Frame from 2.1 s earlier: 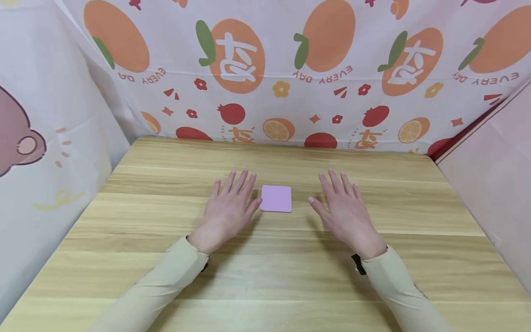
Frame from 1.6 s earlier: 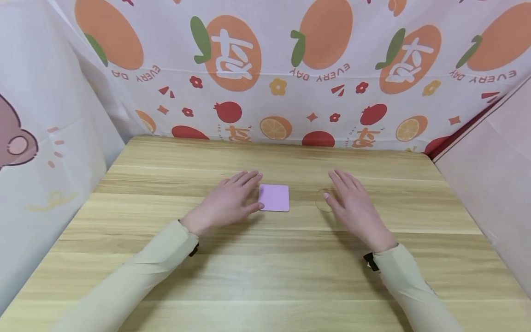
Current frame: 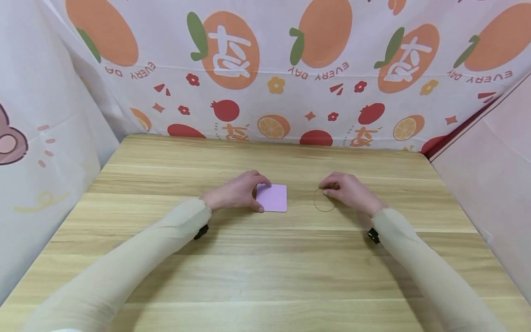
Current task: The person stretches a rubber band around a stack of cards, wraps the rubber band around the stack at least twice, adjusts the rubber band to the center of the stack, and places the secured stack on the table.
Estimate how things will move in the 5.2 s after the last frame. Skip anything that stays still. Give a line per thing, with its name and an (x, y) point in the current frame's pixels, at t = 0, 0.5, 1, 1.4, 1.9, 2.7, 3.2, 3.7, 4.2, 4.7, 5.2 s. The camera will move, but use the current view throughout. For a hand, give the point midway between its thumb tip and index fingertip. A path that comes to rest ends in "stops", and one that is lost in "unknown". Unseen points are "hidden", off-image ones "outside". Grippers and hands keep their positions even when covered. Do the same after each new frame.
stack of pink cards: (271, 197) (270, 198) (270, 197) (270, 198) (270, 197) (272, 194) (272, 190) (276, 188) (280, 192) stops
tan rubber band: (324, 200) (324, 200) (323, 201) (323, 201) (325, 201) (324, 196) (311, 188) (302, 180) (294, 181) stops
left hand: (253, 199) (253, 200) (250, 196) (249, 193) (250, 194) (251, 189) (250, 184) (255, 182) (258, 186) (258, 181) (257, 190)
right hand: (308, 190) (309, 193) (309, 191) (310, 190) (309, 190) (301, 187) (292, 186) (283, 178) (277, 179) stops

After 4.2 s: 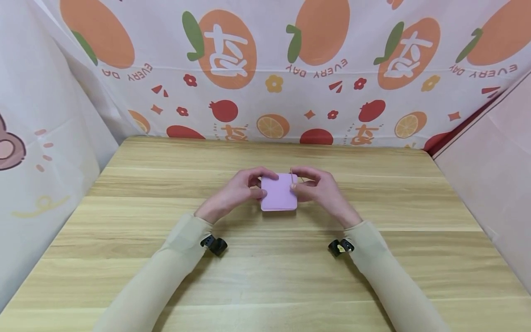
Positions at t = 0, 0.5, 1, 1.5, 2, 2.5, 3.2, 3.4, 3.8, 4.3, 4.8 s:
stack of pink cards: (279, 192) (279, 190) (281, 188) (278, 181) (272, 172) (261, 159) (257, 163) (259, 165) (260, 165) (257, 163) (267, 166)
tan rubber band: (293, 181) (291, 180) (293, 179) (289, 178) (282, 173) (273, 172) (270, 178) (271, 178) (273, 174) (273, 173) (280, 175)
left hand: (257, 186) (256, 181) (256, 191) (253, 184) (246, 175) (237, 163) (234, 168) (235, 169) (236, 168) (234, 165) (243, 169)
right hand: (276, 179) (275, 179) (278, 177) (274, 183) (269, 190) (263, 205) (256, 186) (269, 173) (270, 173) (265, 182) (273, 179)

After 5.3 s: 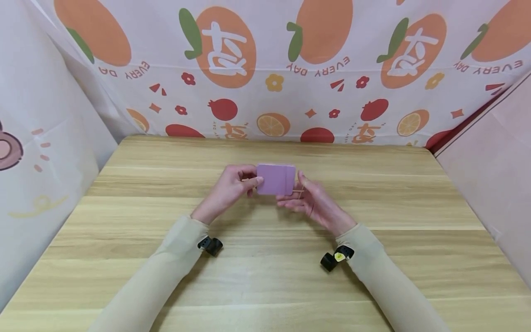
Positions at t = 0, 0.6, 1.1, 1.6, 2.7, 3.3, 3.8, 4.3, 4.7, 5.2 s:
stack of pink cards: (275, 180) (283, 190) (280, 187) (272, 182) (274, 184) (281, 190) (284, 193) (286, 197) stops
tan rubber band: (288, 186) (293, 193) (298, 189) (283, 182) (284, 183) (292, 190) (295, 193) (298, 197) stops
left hand: (247, 182) (255, 192) (254, 187) (247, 182) (248, 186) (255, 191) (259, 194) (260, 196) (261, 197) (262, 193)
right hand: (277, 175) (274, 180) (280, 179) (281, 174) (291, 166) (287, 171) (283, 177) stops

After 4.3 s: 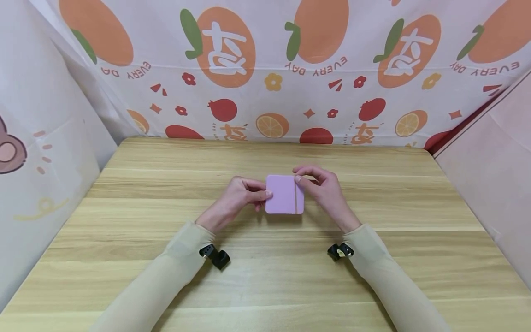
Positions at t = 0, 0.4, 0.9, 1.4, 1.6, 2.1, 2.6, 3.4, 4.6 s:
stack of pink cards: (285, 195) (285, 195) (288, 195) (285, 188) (283, 186) (276, 179) (273, 174) (275, 174) (285, 191)
tan rubber band: (296, 195) (296, 196) (298, 196) (294, 189) (292, 186) (286, 179) (282, 174) (281, 174) (291, 192)
left hand: (259, 194) (259, 195) (261, 190) (258, 186) (256, 184) (250, 178) (246, 174) (248, 173) (259, 189)
right hand: (282, 177) (282, 178) (281, 178) (285, 168) (286, 168) (282, 173) (273, 190) (266, 189) (279, 175)

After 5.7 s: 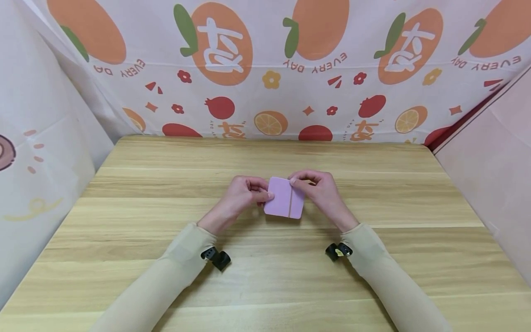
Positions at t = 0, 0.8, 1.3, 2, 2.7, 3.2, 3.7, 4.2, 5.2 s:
stack of pink cards: (285, 198) (286, 195) (279, 183) (275, 179) (275, 178) (277, 178) (275, 176) (280, 184) (288, 197)
tan rubber band: (290, 199) (291, 195) (285, 183) (280, 179) (280, 178) (279, 177) (278, 176) (283, 184) (290, 197)
left hand: (259, 195) (259, 192) (252, 183) (246, 179) (247, 178) (248, 178) (247, 176) (253, 184) (261, 196)
right hand: (277, 181) (279, 176) (277, 181) (268, 197) (265, 197) (264, 198) (265, 194) (278, 173) (278, 179)

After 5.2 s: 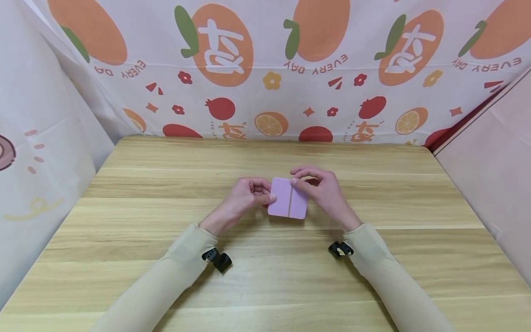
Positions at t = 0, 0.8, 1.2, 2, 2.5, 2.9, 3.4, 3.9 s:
stack of pink cards: (288, 198) (274, 173) (273, 173) (275, 174) (274, 175) (276, 177) (280, 182) (280, 183)
tan rubber band: (290, 198) (276, 173) (275, 173) (276, 174) (276, 175) (278, 177) (281, 182) (282, 183)
left hand: (262, 197) (246, 174) (245, 173) (246, 176) (247, 176) (249, 177) (251, 181) (257, 189)
right hand: (279, 180) (270, 184) (264, 191) (263, 194) (271, 182) (273, 175) (273, 186) (275, 188)

